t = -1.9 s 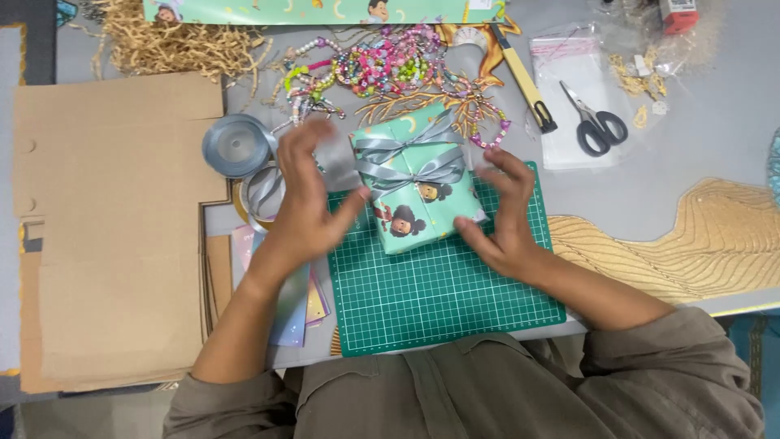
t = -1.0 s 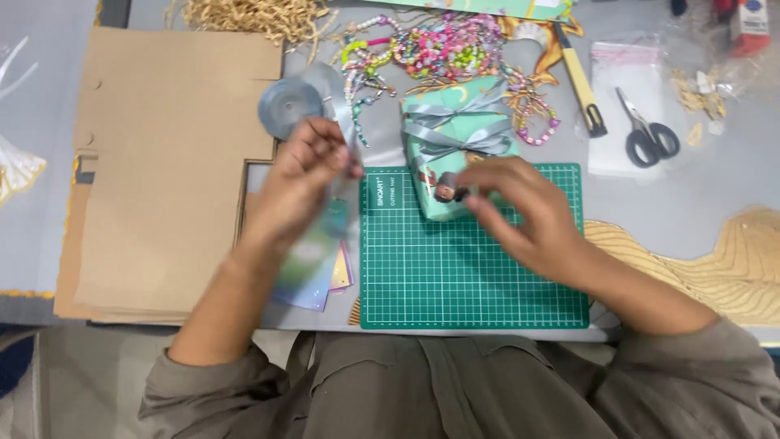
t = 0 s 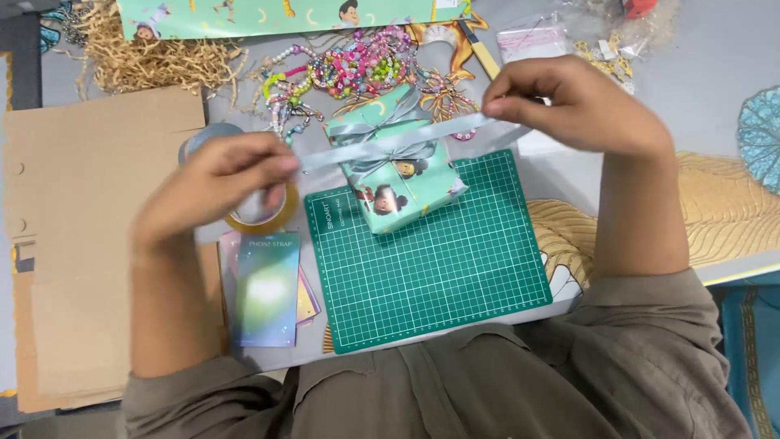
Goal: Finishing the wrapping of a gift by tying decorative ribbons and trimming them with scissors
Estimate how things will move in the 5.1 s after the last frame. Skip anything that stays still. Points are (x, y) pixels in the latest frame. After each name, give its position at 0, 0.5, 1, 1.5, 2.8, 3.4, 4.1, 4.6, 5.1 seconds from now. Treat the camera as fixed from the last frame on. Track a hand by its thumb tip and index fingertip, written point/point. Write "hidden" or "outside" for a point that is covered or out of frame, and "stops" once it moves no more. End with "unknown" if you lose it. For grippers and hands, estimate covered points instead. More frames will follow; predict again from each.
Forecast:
mint green wrapped gift box: (395, 160) (395, 160) (395, 160) (389, 161) (399, 194) stops
blue-grey satin ribbon length: (392, 141) (403, 223) (411, 225) (396, 241) (469, 203) (475, 191) stops
left hand: (295, 165)/(283, 194) (251, 258)/(262, 260) (296, 271)/(298, 277) (372, 277)/(377, 259) (331, 246)/(337, 237) (375, 282)/(365, 254) (378, 274)/(389, 244) (349, 246)/(343, 231) (346, 238)/(343, 231)
right hand: (492, 110)/(487, 115) (556, 177)/(533, 177) (518, 191)/(523, 186) (422, 212)/(402, 191) (503, 193)/(500, 200) (451, 245)/(462, 237) (560, 130)/(543, 123) (577, 115)/(547, 82) (565, 115)/(557, 85)

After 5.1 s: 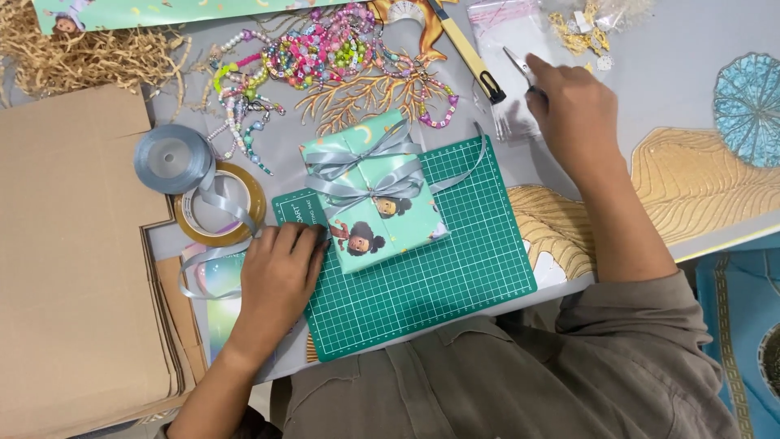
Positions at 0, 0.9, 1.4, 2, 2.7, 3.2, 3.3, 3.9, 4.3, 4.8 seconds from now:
blue-grey satin ribbon length: (453, 180) (451, 182) (461, 168) (503, 178) (470, 189) (322, 199) (322, 201) (346, 195) (336, 188) (358, 235)
blue-grey ribbon spool: (172, 160) (172, 160) (172, 160) (172, 160) (172, 160) (172, 160) (172, 160) (172, 160) (189, 154) (197, 148)
left hand: (319, 244)/(315, 236) (277, 248)/(287, 235) (277, 275)/(257, 272) (228, 295)/(218, 287) (247, 250)/(234, 238) (301, 225)/(245, 227) (308, 227)/(251, 224) (334, 219)/(315, 256) (267, 244)/(291, 179) outside
right hand: (542, 95)/(532, 62) (488, 142)/(499, 143) (526, 118)/(526, 121) (689, 89)/(679, 84) (539, 81)/(549, 74) (352, 215)/(344, 205) (337, 220)/(339, 217) (315, 203)/(314, 196) (325, 232)/(319, 211) (385, 268)/(376, 261)

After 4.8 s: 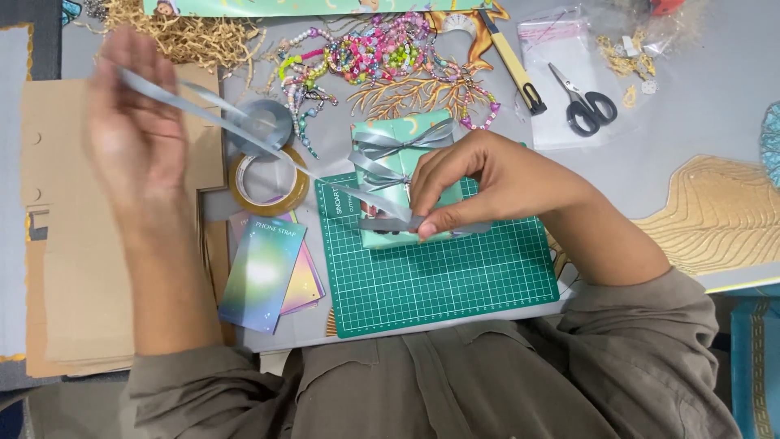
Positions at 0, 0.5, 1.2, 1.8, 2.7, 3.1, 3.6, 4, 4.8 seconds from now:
blue-grey satin ribbon length: (396, 219) (394, 169) (344, 178) (381, 144) (421, 111) (409, 117) (417, 135) (398, 168) (380, 159)
left hand: (104, 65)/(117, 34) (402, 198)/(392, 200) (320, 140)/(342, 119) (376, 102)/(358, 47) (396, 171)/(402, 133) (423, 151)/(417, 106) (392, 211)/(378, 204) (374, 165)/(364, 185) (350, 164)/(356, 170)
right hand: (425, 238)/(418, 232) (420, 197)/(408, 186) (545, 121)/(542, 95) (369, 134)/(373, 112) (411, 81)/(432, 67) (401, 84)/(428, 68) (412, 122)/(408, 26) (404, 172)/(405, 111) (579, 128)/(599, 122)

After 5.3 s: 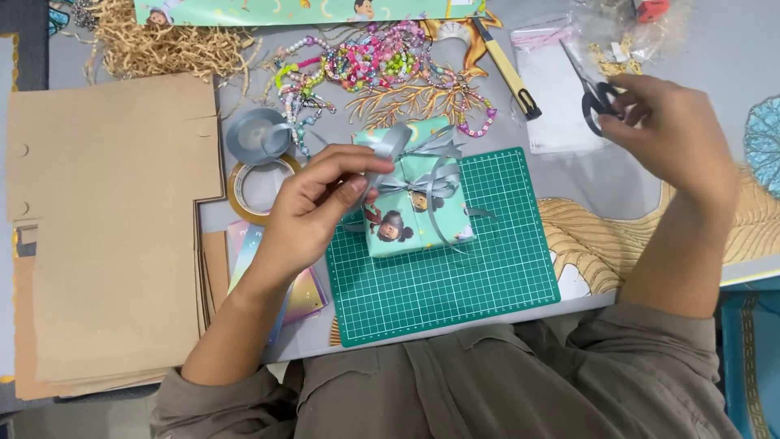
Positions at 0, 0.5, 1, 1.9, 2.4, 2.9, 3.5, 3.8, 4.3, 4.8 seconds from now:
blue-grey satin ribbon length: (388, 165) (388, 170) (389, 161) (440, 220) (320, 198) (350, 220) (328, 212) (337, 220) (338, 178) (339, 212)
black-handled scissors: (595, 95) (472, 207) (441, 206) (546, 104) (571, 112) (571, 112) (547, 98) (553, 104) stops
left hand: (363, 179)/(387, 169) (377, 190)/(392, 164) (384, 201)/(404, 179) (266, 138)/(252, 128) (247, 217)/(263, 219) (296, 252)/(335, 238) (335, 134)/(351, 129) (335, 135)/(329, 97) (309, 152)/(342, 150) (311, 147)/(319, 146)
right hand: (604, 123)/(608, 80) (482, 252)/(450, 182) (460, 227)/(437, 202) (551, 122)/(566, 99) (481, 300)/(450, 284) (482, 266)/(460, 249) (532, 113)/(560, 115) (568, 117)/(546, 67) (589, 107)/(573, 55) (553, 90)/(570, 110)

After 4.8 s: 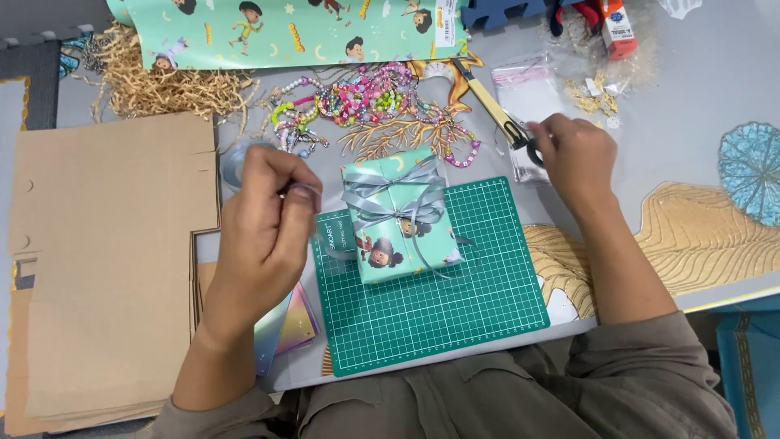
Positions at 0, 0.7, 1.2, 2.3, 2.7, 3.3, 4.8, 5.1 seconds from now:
blue-grey satin ribbon length: (329, 244) (359, 195) (348, 159) (416, 166) (417, 162) (405, 213) (395, 241) (405, 238)
left hand: (298, 188)/(307, 187) (322, 187)/(328, 177) (346, 174)/(354, 164) (395, 121)/(383, 126) (405, 149)/(404, 132) (411, 232)/(393, 231) (355, 299)/(336, 250) (401, 273)/(369, 251)
right hand: (533, 124)/(550, 142) (452, 242)/(440, 241) (462, 164)/(457, 176) (405, 159)/(409, 148) (405, 124)/(396, 94) (421, 270)/(417, 255) (510, 218)/(480, 199) (450, 222)/(450, 201)

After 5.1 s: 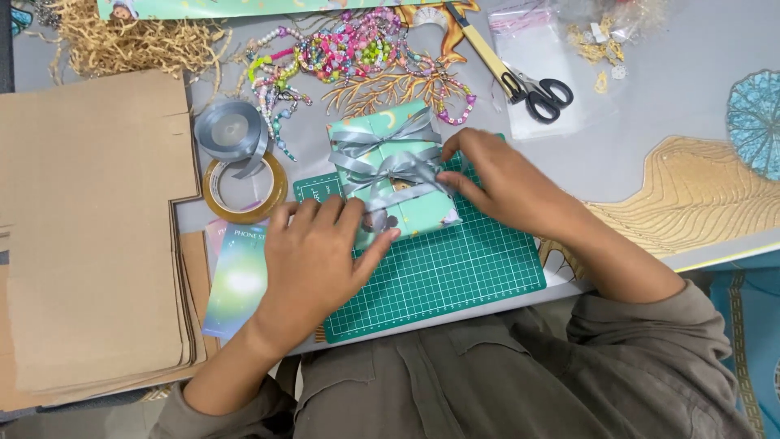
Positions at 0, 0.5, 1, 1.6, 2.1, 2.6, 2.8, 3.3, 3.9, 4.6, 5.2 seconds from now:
blue-grey satin ribbon length: (396, 198) (395, 201) (389, 208) (390, 206) (403, 218) (411, 211) (414, 208) (410, 204) (414, 197) (437, 235) (446, 242)
left hand: (393, 234)/(358, 212) (361, 221)/(352, 224) (309, 261)/(318, 257) (358, 231)/(344, 218) (403, 254)/(398, 248) (453, 243)/(443, 245) (454, 250)/(447, 248) (439, 250)/(446, 245) (451, 282)/(441, 261) (417, 185)/(410, 196) (423, 191)/(414, 198)
right hand: (444, 180)/(443, 157) (443, 192)/(441, 190) (451, 192)/(416, 197) (443, 185)/(411, 202) (444, 196)/(424, 200) (433, 194)/(417, 205) (435, 174)/(427, 184) (379, 157)/(391, 161) (444, 249)/(439, 247) (440, 254)/(438, 249) (435, 263)/(438, 247)

